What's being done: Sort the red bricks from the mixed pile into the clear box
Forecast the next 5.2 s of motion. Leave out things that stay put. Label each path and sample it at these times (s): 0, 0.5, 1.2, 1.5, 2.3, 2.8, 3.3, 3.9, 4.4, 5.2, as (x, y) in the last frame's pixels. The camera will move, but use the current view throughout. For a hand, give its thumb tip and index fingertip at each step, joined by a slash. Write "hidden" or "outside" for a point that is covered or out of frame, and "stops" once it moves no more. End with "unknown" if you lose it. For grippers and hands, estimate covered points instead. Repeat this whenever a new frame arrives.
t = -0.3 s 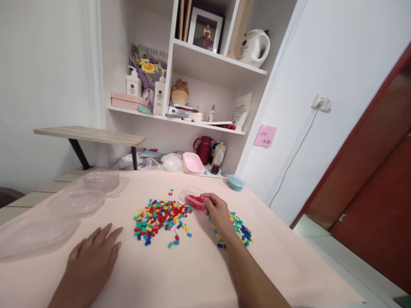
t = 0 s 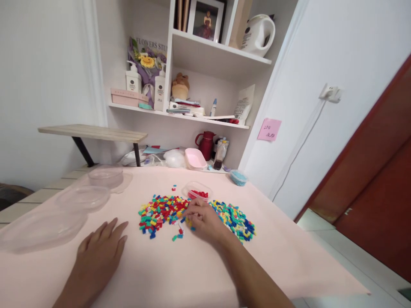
small red brick: (181, 231) (181, 231) (182, 232) (191, 207) hidden hidden hidden hidden hidden hidden
right hand: (192, 218)/(182, 219) (187, 231)/(176, 230) (187, 233)/(180, 234) (194, 207)/(193, 208) (193, 211)/(185, 210) (192, 219)/(178, 218) (184, 226)/(168, 220) (186, 228)/(172, 228) (190, 226)/(174, 222) (192, 219)/(179, 222)

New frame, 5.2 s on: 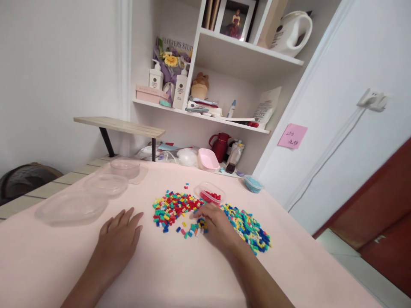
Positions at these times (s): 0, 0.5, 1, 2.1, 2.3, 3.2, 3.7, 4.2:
left hand: (135, 227)/(140, 215) (135, 226)/(140, 215) (134, 227)/(139, 215) (133, 224)/(138, 213) (133, 224)/(138, 213) (135, 224)/(140, 214) (132, 224)/(139, 213) (142, 210)/(145, 203)
right hand: (205, 218)/(191, 219) (195, 219)/(187, 224) (182, 233)/(181, 221) (229, 218)/(224, 219) (224, 213)/(211, 202) (185, 219)/(177, 212) (207, 209)/(200, 201) (195, 206)/(192, 200)

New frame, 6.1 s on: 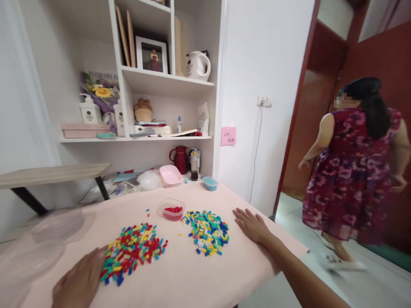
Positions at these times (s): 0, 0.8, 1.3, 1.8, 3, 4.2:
pile of blue, green and yellow bricks: (207, 231) (207, 231) (197, 222) (200, 221) stops
right hand: (237, 221)/(233, 213) (220, 235)/(216, 209) (196, 230)/(193, 212) (179, 242)/(177, 238) (173, 233)/(169, 235) (176, 222)/(174, 221)

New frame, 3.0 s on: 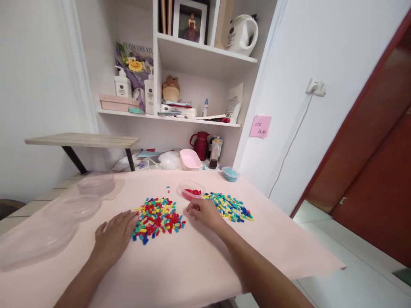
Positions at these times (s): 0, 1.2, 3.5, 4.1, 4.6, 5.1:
clear plastic box: (191, 190) (190, 193) (185, 195) stops
right hand: (193, 211)/(188, 211) (196, 201)/(193, 201) (195, 192)/(193, 195) (213, 200)/(211, 208) (252, 245)/(244, 231) (234, 218)/(227, 212)

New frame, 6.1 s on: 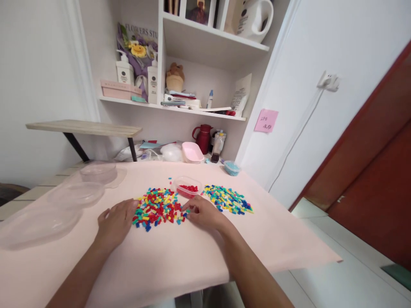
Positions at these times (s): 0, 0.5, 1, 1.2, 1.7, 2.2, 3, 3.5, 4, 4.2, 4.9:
small red brick: hidden hidden (181, 216) (185, 200) (196, 189) hidden hidden hidden hidden hidden hidden
small red brick: hidden (183, 219) (183, 219) (183, 219) (183, 219) (183, 219) (183, 219) (183, 219) (183, 219) (183, 220) (198, 187)
right hand: (190, 215)/(183, 212) (195, 212)/(187, 212) (185, 215)/(179, 216) (190, 201)/(186, 201) (197, 187)/(195, 188) (188, 202)/(183, 202) (193, 207)/(184, 207) (193, 211)/(181, 212) (188, 208)/(182, 209) (185, 218)/(178, 216) (199, 184)/(197, 181)

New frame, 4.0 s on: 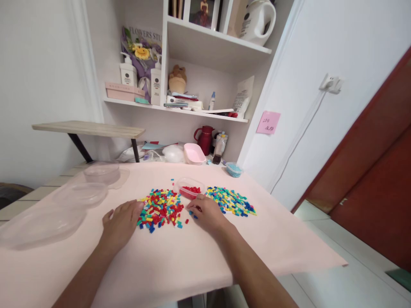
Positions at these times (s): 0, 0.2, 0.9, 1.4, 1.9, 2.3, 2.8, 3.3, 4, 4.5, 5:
small red brick: (187, 221) (186, 221) (201, 188) hidden hidden hidden hidden hidden hidden hidden hidden
small red brick: hidden hidden (192, 204) (192, 203) (192, 202) (201, 191) hidden hidden hidden hidden hidden
right hand: (192, 210)/(186, 210) (188, 219)/(182, 217) (202, 186)/(200, 182) (197, 204)/(190, 204) (196, 203)/(192, 204) (202, 188)/(197, 183) (186, 210)/(182, 208) (194, 213)/(185, 209) (186, 211)/(175, 208) (197, 206)/(187, 205) (195, 211)/(188, 212)

